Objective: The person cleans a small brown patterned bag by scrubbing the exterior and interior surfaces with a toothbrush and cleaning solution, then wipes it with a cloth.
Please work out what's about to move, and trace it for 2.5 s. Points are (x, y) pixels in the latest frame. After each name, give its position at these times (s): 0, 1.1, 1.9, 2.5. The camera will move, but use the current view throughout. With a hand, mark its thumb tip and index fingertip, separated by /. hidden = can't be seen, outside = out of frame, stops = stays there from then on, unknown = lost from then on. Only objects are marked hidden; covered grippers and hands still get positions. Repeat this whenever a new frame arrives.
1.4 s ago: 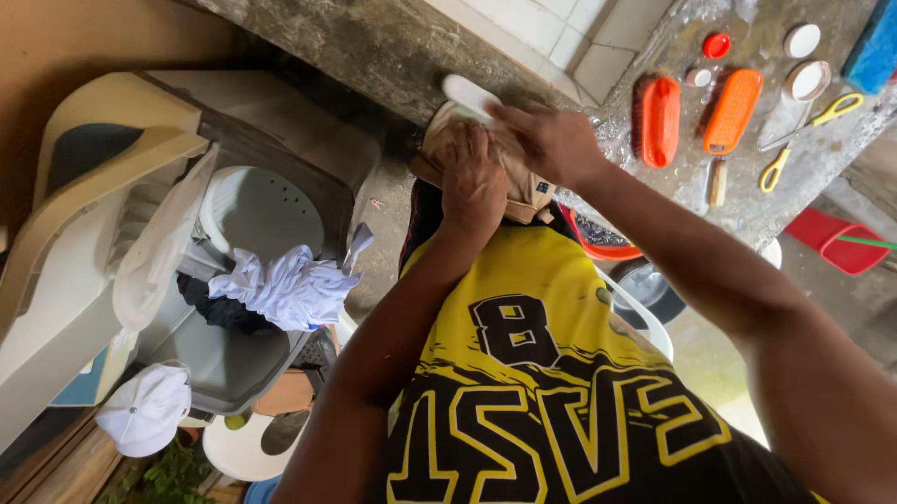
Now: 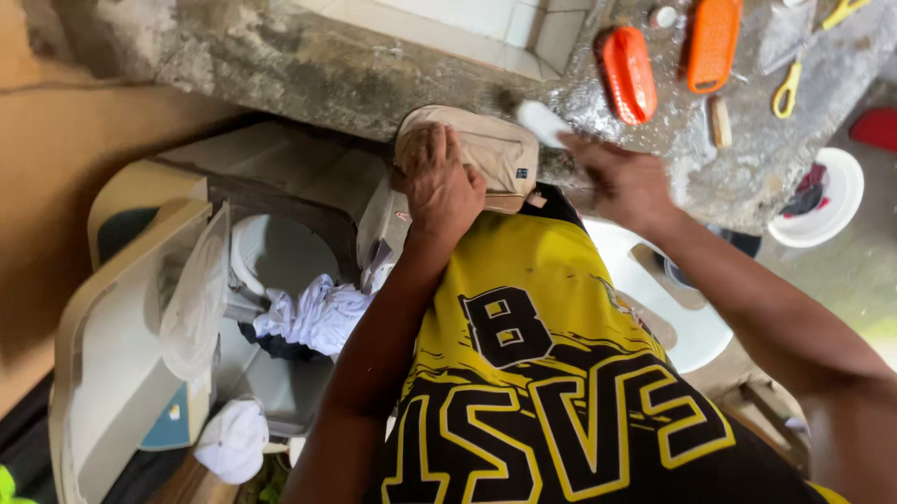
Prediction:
small brown patterned bag: (476, 158) (511, 174) (492, 220) (500, 219)
left hand: (469, 171)/(444, 129) (481, 173)/(461, 165) (464, 182)/(483, 156) (460, 166)/(452, 174)
right hand: (570, 192)/(552, 148) (551, 152)/(553, 149) (505, 204)/(480, 200) (543, 156)/(539, 164)

